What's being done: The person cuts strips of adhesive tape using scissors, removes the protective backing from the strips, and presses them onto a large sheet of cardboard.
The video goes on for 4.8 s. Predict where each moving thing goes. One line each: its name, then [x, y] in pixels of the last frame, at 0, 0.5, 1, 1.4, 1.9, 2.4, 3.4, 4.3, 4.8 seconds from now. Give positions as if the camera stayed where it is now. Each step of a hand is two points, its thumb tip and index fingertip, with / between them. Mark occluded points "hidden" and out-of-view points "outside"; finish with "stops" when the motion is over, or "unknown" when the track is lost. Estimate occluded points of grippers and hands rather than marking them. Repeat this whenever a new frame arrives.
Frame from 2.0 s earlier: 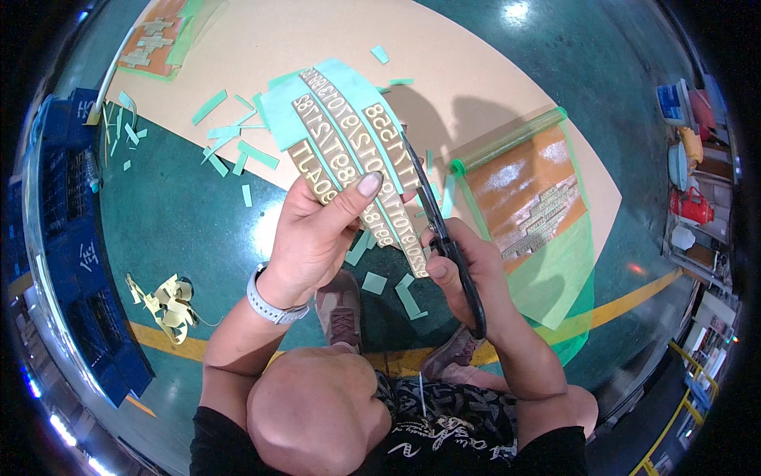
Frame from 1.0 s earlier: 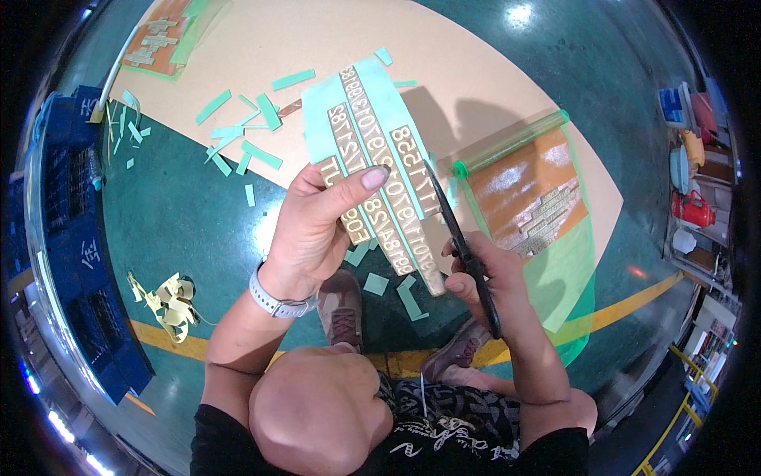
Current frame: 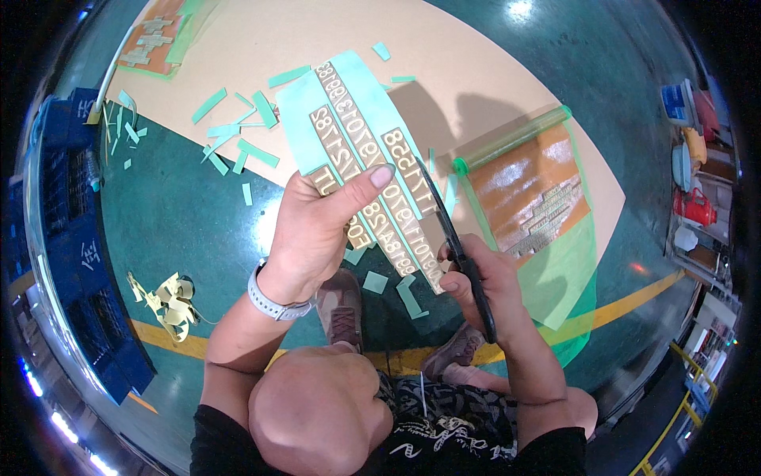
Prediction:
black scissors: [458, 252] [458, 249] [455, 247] [458, 248] [459, 251] [463, 254] [455, 239] [500, 280] [501, 280]
green-backed sheet of number strips: [357, 161] [363, 165] [368, 169] [377, 177] [376, 177] [388, 176] [386, 175] [395, 199] [395, 205]
right hand: [429, 282]/[449, 257] [432, 280]/[447, 254] [428, 280]/[446, 253] [430, 274]/[448, 251] [431, 276]/[444, 250] [434, 272]/[444, 252] [446, 263]/[441, 246] [510, 328]/[490, 288] [509, 329]/[492, 287]

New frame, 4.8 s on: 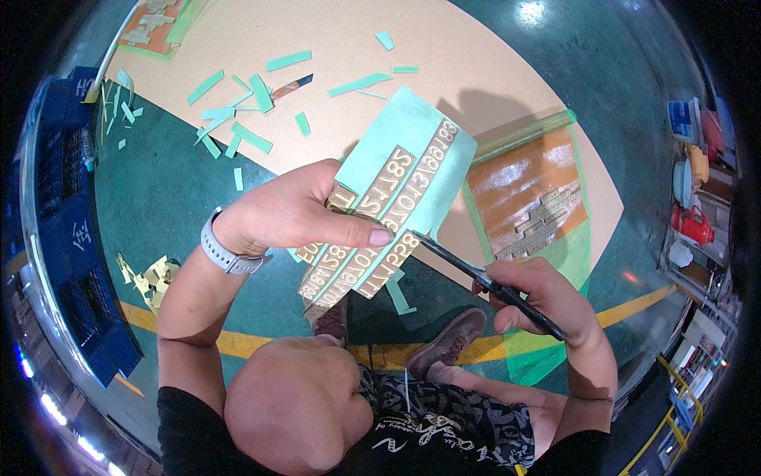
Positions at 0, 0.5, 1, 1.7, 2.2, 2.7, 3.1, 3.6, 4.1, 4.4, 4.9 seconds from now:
black scissors: [492, 286] [493, 284] [489, 281] [478, 286] [474, 293] [450, 272] [440, 276] [447, 285] [456, 283] [494, 272] [506, 171]
green-backed sheet of number strips: [386, 200] [386, 203] [386, 200] [379, 199] [383, 200] [386, 179] [365, 165] [362, 169] [381, 163] [367, 137] [404, 192]
left hand: [382, 249]/[397, 206] [388, 249]/[405, 206] [386, 249]/[405, 206] [381, 255]/[402, 207] [379, 255]/[403, 206] [396, 192]/[416, 170] [386, 179]/[402, 160] [387, 190]/[405, 164] [395, 190]/[408, 157] [361, 164]/[375, 134] [391, 188]/[395, 174]
right hand: [497, 339]/[482, 292] [491, 334]/[480, 288] [478, 324]/[484, 287] [469, 334]/[473, 292] [460, 328]/[470, 299] [425, 300]/[434, 266] [417, 302]/[426, 264] [424, 322]/[428, 262] [441, 330]/[435, 267] [491, 291]/[481, 263] [472, 184]/[474, 157]

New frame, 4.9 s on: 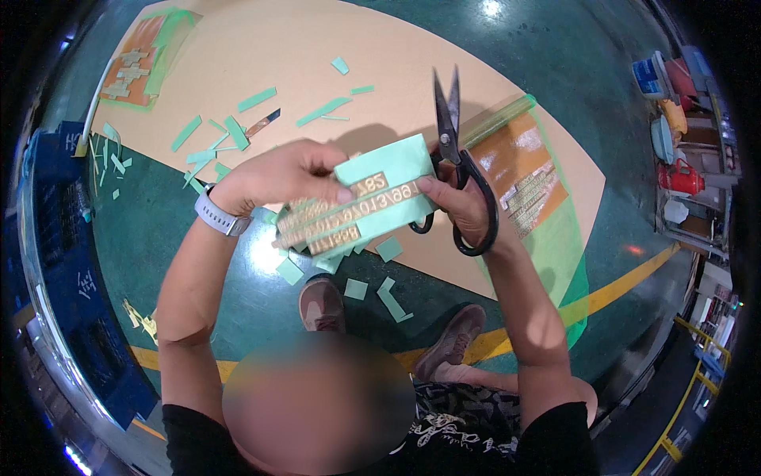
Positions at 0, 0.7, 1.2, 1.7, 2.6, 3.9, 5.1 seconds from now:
black scissors: [453, 161] [403, 223] [397, 226] [394, 210] [392, 211] [393, 202] [415, 232]
green-backed sheet of number strips: [361, 199] [343, 202] [342, 142] [340, 144] [334, 142] [334, 141] [328, 158]
left hand: [346, 196]/[352, 184] [360, 209]/[366, 212] [352, 151]/[356, 147] [351, 154]/[353, 149] [344, 150]/[346, 146] [345, 151]/[349, 148] [341, 175]/[346, 173]
right hand: [421, 179]/[422, 154] [380, 220]/[386, 206] [387, 239]/[385, 218] [377, 224]/[382, 204] [375, 219]/[378, 216] [379, 203]/[378, 204] [414, 232]/[408, 239]

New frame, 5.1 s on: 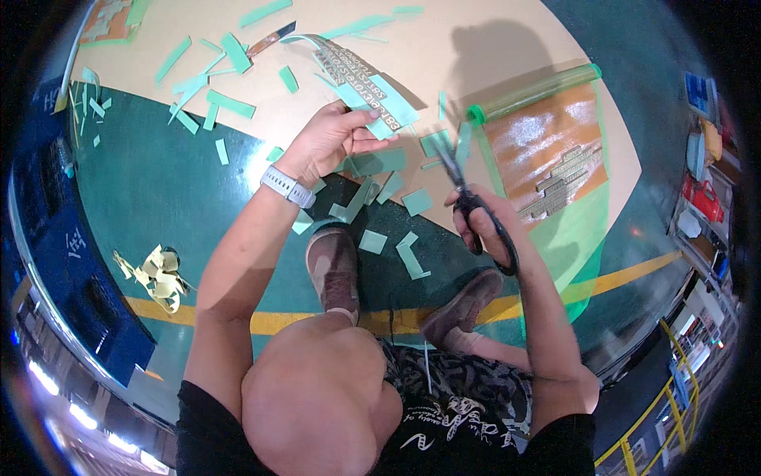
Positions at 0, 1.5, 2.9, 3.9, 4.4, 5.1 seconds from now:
black scissors: [466, 200] [407, 198] [411, 203] [411, 201] [407, 197] [404, 194]
green-backed sheet of number strips: [360, 87] [342, 108] [342, 112] [344, 110] [349, 111] [350, 113]
left hand: [376, 111]/[381, 108] [366, 155]/[368, 152] [345, 131]/[352, 130] [351, 127]/[357, 126] [356, 129]/[362, 126] [358, 130]/[364, 128]
right hand: [469, 204]/[452, 203] [398, 197]/[406, 218] [398, 209]/[414, 224] [396, 207]/[409, 219] [394, 202]/[408, 216] [389, 199]/[407, 216]

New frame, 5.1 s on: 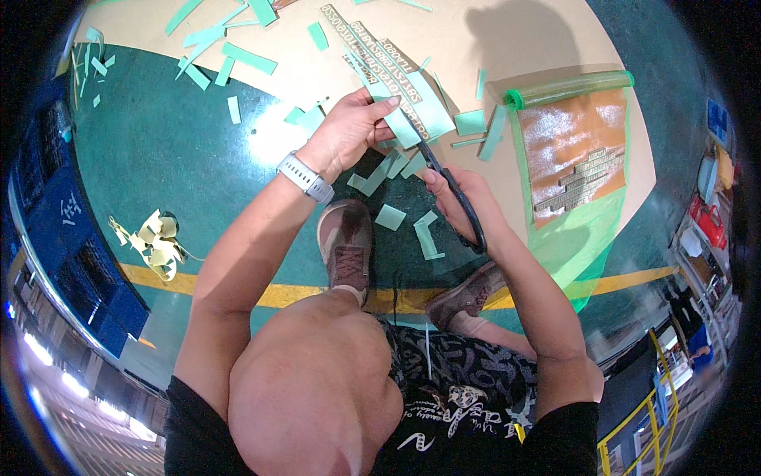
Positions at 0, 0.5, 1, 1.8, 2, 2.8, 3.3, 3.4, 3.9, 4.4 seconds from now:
black scissors: [438, 171] [413, 187] [431, 189] [440, 182] [438, 178] [438, 174] [442, 178] [440, 176] [443, 171] [441, 170]
green-backed sheet of number strips: [390, 79] [369, 94] [391, 84] [399, 88] [400, 91] [404, 88] stops
left hand: [398, 97]/[403, 96] [349, 89]/[361, 90] [373, 95]/[374, 85] [394, 91]/[398, 87] [394, 93]/[399, 88] [398, 89]/[403, 84] [396, 89]/[401, 87] [397, 90]/[402, 87] [401, 92]/[403, 90] [394, 80]/[403, 87]
right hand: [424, 174]/[437, 194] [398, 179]/[410, 190] [411, 182]/[416, 191] [424, 183]/[439, 197] [427, 183]/[440, 201] [425, 178]/[436, 190] [430, 184]/[438, 199] [429, 183]/[437, 196] [426, 174]/[435, 189] [427, 175]/[433, 188]

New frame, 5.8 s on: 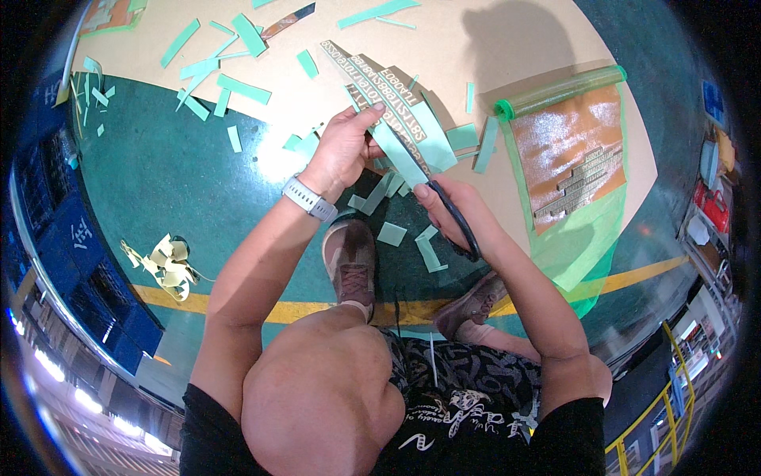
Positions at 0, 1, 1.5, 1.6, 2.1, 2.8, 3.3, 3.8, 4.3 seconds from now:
black scissors: [434, 186] [434, 194] [490, 110] [469, 103] [484, 101] [508, 78] [515, 98] [537, 253] [526, 238]
green-backed sheet of number strips: [394, 117] [395, 118] [428, 113] [420, 132] [431, 121] [468, 96] [480, 124] [488, 140] [492, 150]
long green backing offcut strip: hidden hidden hidden [424, 179] [389, 165] [398, 171] [379, 149] stops
left hand: [380, 106]/[388, 106] [379, 105]/[388, 104] [417, 121]/[421, 110] [419, 135]/[426, 121] [435, 130]/[423, 126] [429, 136]/[426, 141] [488, 153]/[488, 153] [495, 164]/[494, 168] [499, 173]/[497, 178]
right hand: [416, 190]/[424, 200] [411, 199]/[421, 200] [469, 120]/[470, 104] [448, 112]/[447, 97] [452, 113]/[459, 91] [484, 85]/[488, 71] [498, 107]/[499, 97] [537, 256]/[527, 258] [526, 243]/[515, 246]

